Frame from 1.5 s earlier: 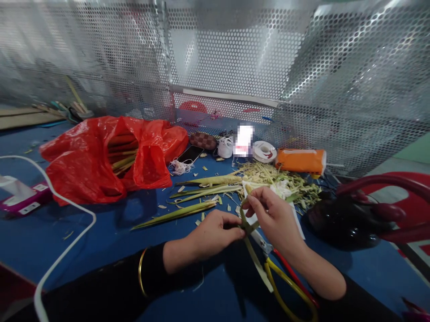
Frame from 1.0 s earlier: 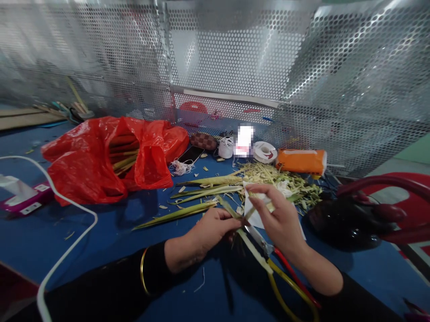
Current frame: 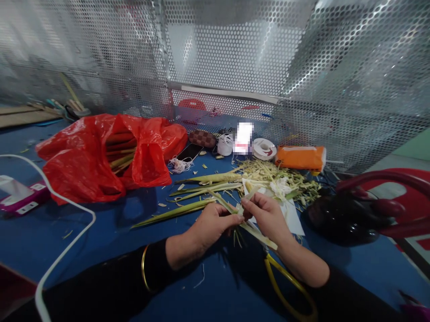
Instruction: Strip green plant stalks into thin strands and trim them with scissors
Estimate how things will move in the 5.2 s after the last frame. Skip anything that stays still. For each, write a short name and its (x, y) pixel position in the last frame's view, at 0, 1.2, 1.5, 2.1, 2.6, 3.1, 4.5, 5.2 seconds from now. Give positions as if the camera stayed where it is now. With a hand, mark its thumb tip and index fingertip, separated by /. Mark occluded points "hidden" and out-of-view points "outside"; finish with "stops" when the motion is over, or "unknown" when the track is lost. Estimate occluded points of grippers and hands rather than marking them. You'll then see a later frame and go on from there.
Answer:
folded green leaf strips: (241, 214) (229, 204) (232, 203) (235, 202) (234, 203) (236, 208) (240, 229) (244, 230)
left hand: (246, 218)/(241, 225) (231, 191)/(227, 195) (234, 198)/(230, 199) (241, 204)/(242, 199) (237, 201)/(238, 206) (243, 214)/(240, 211) (246, 237)/(239, 246) (258, 234)/(240, 256)
right hand: (240, 198)/(247, 211) (230, 217)/(234, 232) (229, 219)/(233, 233) (245, 197)/(248, 210) (246, 198)/(252, 213) (248, 196)/(247, 204) (231, 216)/(233, 218) (237, 209)/(240, 213)

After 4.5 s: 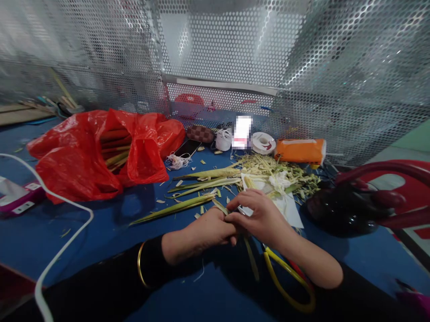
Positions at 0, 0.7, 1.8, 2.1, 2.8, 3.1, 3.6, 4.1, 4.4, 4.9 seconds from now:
folded green leaf strips: (239, 224) (243, 225) (244, 227) (235, 206) (237, 210) (236, 210) (234, 200) (231, 194) stops
left hand: (245, 231)/(238, 240) (256, 228)/(238, 250) (246, 233)/(248, 246) (234, 197)/(244, 209) (244, 213)/(243, 222) (244, 215)/(243, 222) (237, 200)/(239, 201) (237, 197)/(238, 193) (237, 196)/(236, 193) (234, 192)/(232, 192)
right hand: (229, 211)/(231, 213) (236, 204)/(238, 208) (233, 206)/(236, 215) (256, 181)/(253, 181) (236, 200)/(240, 209) (238, 199)/(241, 209) (250, 190)/(249, 192) (233, 206)/(232, 216) (234, 209)/(235, 220) (246, 196)/(248, 202)

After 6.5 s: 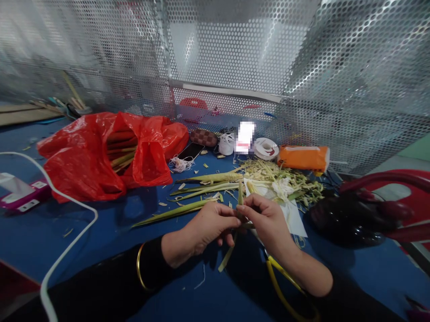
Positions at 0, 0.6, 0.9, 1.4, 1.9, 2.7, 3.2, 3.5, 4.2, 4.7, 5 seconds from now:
folded green leaf strips: (240, 216) (241, 220) (236, 207) (232, 206) (231, 200) (236, 207) (234, 211) (238, 207) stops
left hand: (242, 225)/(244, 231) (243, 228)/(245, 237) (234, 202)/(240, 208) (234, 204)/(234, 203) (232, 198)/(234, 199) (239, 202)/(238, 204) (242, 208)/(239, 206) (240, 206)/(238, 205) (236, 202)/(238, 205) stops
right hand: (238, 206)/(245, 215) (240, 205)/(245, 214) (270, 185)/(265, 192) (231, 218)/(235, 232) (240, 204)/(241, 217) (236, 209)/(237, 214) (234, 214)/(232, 216) (236, 210)/(236, 214) (240, 210)/(234, 214) (243, 208)/(235, 209) (244, 207)/(236, 210)

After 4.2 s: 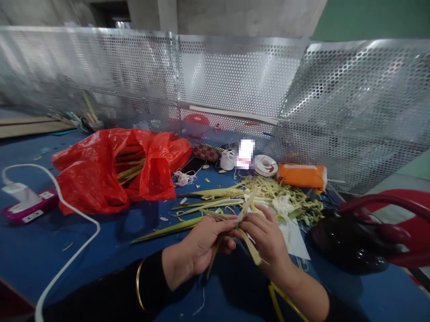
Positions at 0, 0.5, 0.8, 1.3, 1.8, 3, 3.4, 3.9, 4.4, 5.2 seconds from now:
folded green leaf strips: (238, 224) (238, 222) (237, 222) (231, 217) (228, 217) (234, 224) (234, 223) (237, 224) (241, 225) (235, 222)
left hand: (238, 219)/(240, 222) (238, 219)/(239, 225) (237, 220)/(240, 225) (233, 211)/(235, 210) (224, 205)/(232, 216) (240, 231)/(244, 226) (241, 219)/(241, 222) (244, 223)/(245, 222) (245, 224)/(245, 225) (238, 219)/(238, 220)
right hand: (242, 227)/(236, 231) (245, 226)/(237, 227) (246, 225)/(238, 227) (245, 230)/(241, 220) (283, 202)/(255, 207) (246, 234)/(236, 230) (241, 243)/(228, 233) (239, 239)/(231, 240) (244, 218)/(249, 230) (250, 228)/(238, 218)

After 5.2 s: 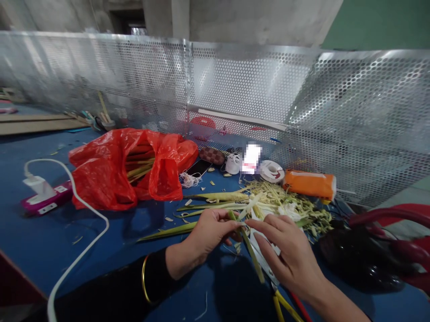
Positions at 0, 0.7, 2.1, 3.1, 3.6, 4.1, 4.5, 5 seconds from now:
folded green leaf strips: (241, 227) (241, 226) (244, 228) (239, 214) (244, 220) (243, 221) (246, 226) (251, 241)
left hand: (244, 224)/(244, 225) (244, 227)/(246, 227) (252, 240)/(250, 245) (245, 221)/(246, 223) (247, 229)/(236, 221) (248, 228)/(236, 221) (249, 234)/(238, 227) (246, 247)/(246, 242)
right hand: (256, 233)/(245, 223) (259, 235)/(242, 222) (249, 227)/(252, 231) (260, 214)/(254, 214) (258, 220)/(255, 222) (255, 224)/(255, 230) (251, 226)/(255, 224) (250, 229)/(252, 238)

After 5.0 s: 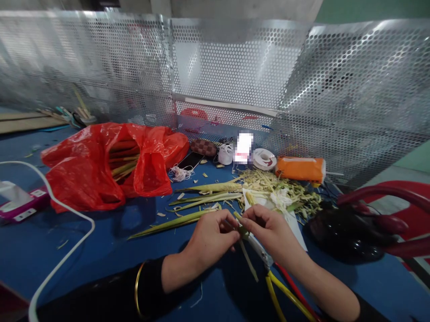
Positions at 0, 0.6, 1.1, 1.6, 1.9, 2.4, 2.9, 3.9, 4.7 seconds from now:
folded green leaf strips: (243, 230) (245, 237) (250, 242) (249, 244) (249, 253) (239, 225) (236, 220) (251, 224) (248, 227)
left hand: (238, 236)/(238, 231) (243, 250)/(243, 259) (250, 254)/(244, 259) (255, 256)/(249, 263) (256, 272)/(253, 271) (246, 234)/(245, 235) (242, 224)/(239, 226) (264, 229)/(256, 236) (263, 230)/(254, 223)
right hand: (242, 218)/(244, 226) (242, 218)/(244, 227) (244, 212)/(246, 221) (241, 215)/(243, 223) (238, 224)/(240, 233) (246, 213)/(243, 218) (252, 206)/(249, 201) (244, 241)/(239, 255) (239, 247)/(240, 261)

